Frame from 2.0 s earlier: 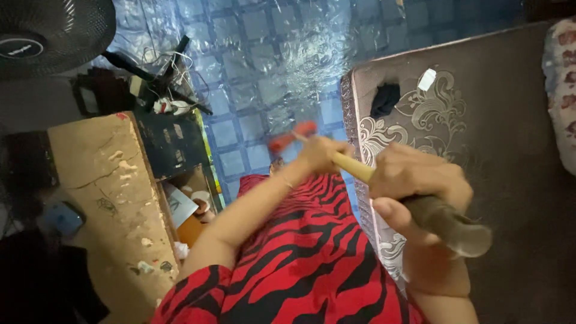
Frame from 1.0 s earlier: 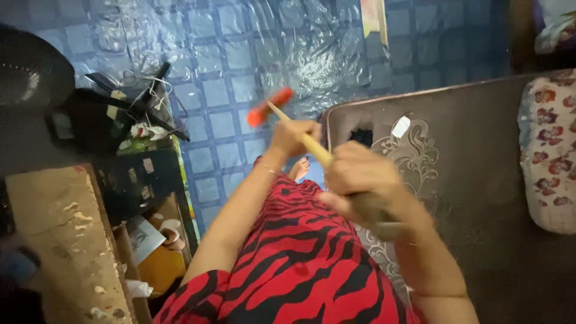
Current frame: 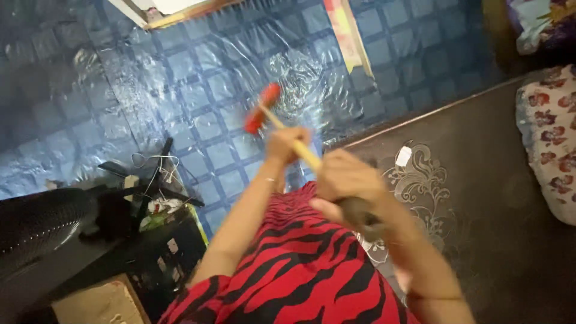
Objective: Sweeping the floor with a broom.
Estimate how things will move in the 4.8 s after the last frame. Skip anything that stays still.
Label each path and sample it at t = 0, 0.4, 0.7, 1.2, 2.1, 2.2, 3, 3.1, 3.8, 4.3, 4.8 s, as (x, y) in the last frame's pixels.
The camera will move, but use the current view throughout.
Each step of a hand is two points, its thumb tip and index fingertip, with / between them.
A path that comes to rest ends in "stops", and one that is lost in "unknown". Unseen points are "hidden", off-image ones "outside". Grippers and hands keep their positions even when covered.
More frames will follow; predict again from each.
broom with yellow handle and red head: (300, 148) (270, 126) (372, 154) (288, 102) (395, 82) (367, 75) (493, 14) outside outside outside outside
left hand: (306, 139)/(303, 141) (277, 119)/(270, 123) (377, 165)/(370, 158) (293, 100)/(283, 106) (387, 93)/(374, 101) (355, 86)/(346, 92) (482, 61)/(463, 61) (477, 40)/(458, 46) (445, 48)/(450, 44) (446, 17)/(441, 16) (516, 17)/(506, 17)
right hand: (309, 203)/(328, 202) (314, 173)/(317, 164) (442, 206)/(446, 198) (317, 132)/(327, 136) (446, 88)/(467, 99) (423, 84)/(435, 93) outside outside outside outside outside

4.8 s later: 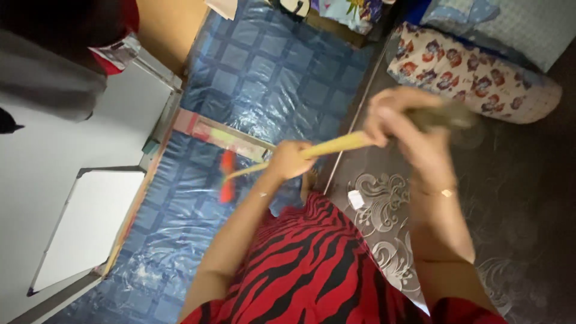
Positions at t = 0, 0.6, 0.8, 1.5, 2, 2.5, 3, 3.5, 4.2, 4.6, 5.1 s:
broom with yellow handle and red head: (311, 152) (311, 98) (281, 118) (328, 94) (262, 113) (349, 7) (257, 92) outside (195, 74) outside outside
left hand: (315, 159)/(310, 156) (317, 111)/(313, 106) (277, 124)/(273, 125) (343, 94)/(329, 105) (264, 121)/(261, 124) (363, 17)/(355, 14) (256, 97)/(254, 105) outside (211, 87)/(209, 89) outside outside
right hand: (383, 111)/(387, 128) (332, 97)/(347, 99) (311, 96)/(317, 106) (330, 138)/(346, 121) (313, 88)/(312, 86) outside (287, 42)/(291, 42) outside (205, 8)/(208, 1) outside outside

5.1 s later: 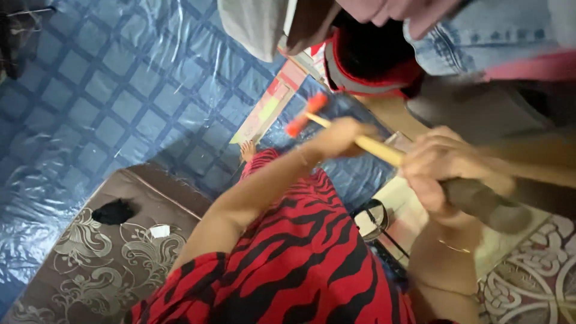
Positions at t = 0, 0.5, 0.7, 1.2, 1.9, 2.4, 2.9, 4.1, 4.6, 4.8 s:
broom with yellow handle and red head: (364, 142) (275, 70) (271, 88) (175, 7) (210, 29) outside (86, 53) outside outside outside
left hand: (365, 146)/(373, 141) (285, 74)/(286, 64) (308, 99)/(299, 101) (206, 21)/(198, 19) (273, 68)/(277, 55) (166, 0)/outside (144, 60)/(138, 54) (71, 65)/(79, 73) outside outside
right hand: (402, 168)/(413, 175) (314, 100)/(319, 97) (243, 64)/(282, 96) (173, 41)/(177, 31) outside (100, 3)/outside outside outside outside outside

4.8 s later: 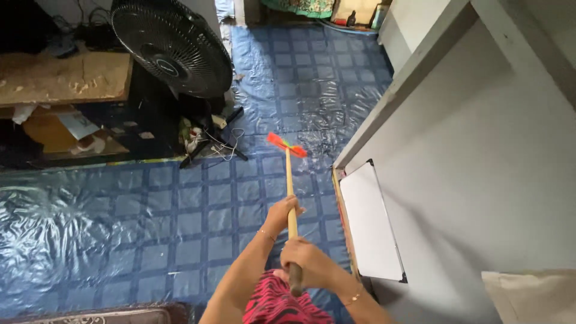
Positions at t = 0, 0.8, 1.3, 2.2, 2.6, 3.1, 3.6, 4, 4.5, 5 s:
broom with yellow handle and red head: (292, 215) (288, 156) (303, 130) (327, 170) (369, 263) (342, 189) (385, 254) (370, 203) (335, 118) (352, 126)
left hand: (303, 208)/(294, 208) (296, 171)/(294, 168) (313, 140)/(304, 141) (331, 181)/(327, 176) (363, 299)/(369, 297) (339, 199)/(337, 197) (381, 282)/(389, 274) (365, 245)/(370, 241) (331, 135)/(332, 130) (349, 171)/(358, 167)
right hand: (279, 270)/(291, 264) (294, 137)/(301, 140) (287, 150)/(299, 144) (311, 207)/(335, 208) (376, 233)/(382, 237) (345, 201)/(350, 199) (464, 274)/(470, 278) (393, 163)/(394, 162) (333, 134)/(342, 129) (354, 70)/(364, 71)

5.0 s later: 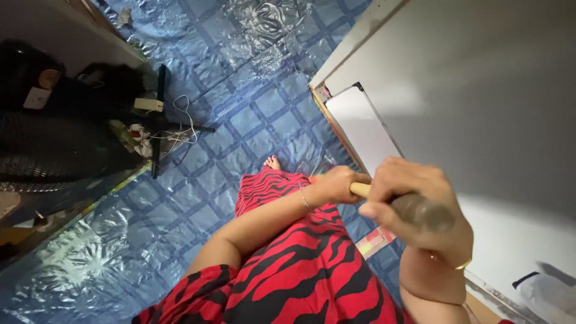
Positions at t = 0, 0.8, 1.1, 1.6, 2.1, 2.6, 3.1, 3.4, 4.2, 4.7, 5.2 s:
broom with yellow handle and red head: (359, 189) (237, 142) (233, 163) (181, 22) outside outside outside outside outside outside outside
left hand: (361, 198)/(370, 187) (274, 124)/(263, 125) (256, 161)/(254, 159) (209, 20)/(203, 29) outside outside outside outside outside outside outside
right hand: (363, 209)/(382, 210) (301, 224)/(311, 184) (222, 107)/(234, 108) (185, 79)/(193, 59) outside outside outside outside outside outside outside

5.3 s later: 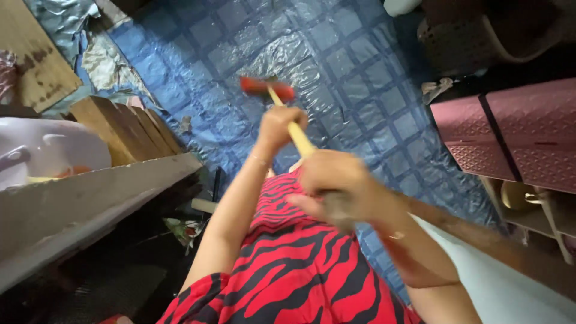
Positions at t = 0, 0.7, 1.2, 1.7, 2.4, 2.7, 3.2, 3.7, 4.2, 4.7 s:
broom with yellow handle and red head: (295, 131) (427, 116) (342, 20) outside outside outside outside (173, 1) outside outside
left hand: (306, 121)/(301, 120) (416, 145)/(423, 136) (329, 42)/(334, 34) (359, 6)/outside outside outside outside (189, 2)/(187, 1) outside outside
right hand: (295, 199)/(317, 192) (489, 77)/(507, 83) (374, 14)/(396, 12) outside outside outside outside (198, 44)/(187, 39) outside outside

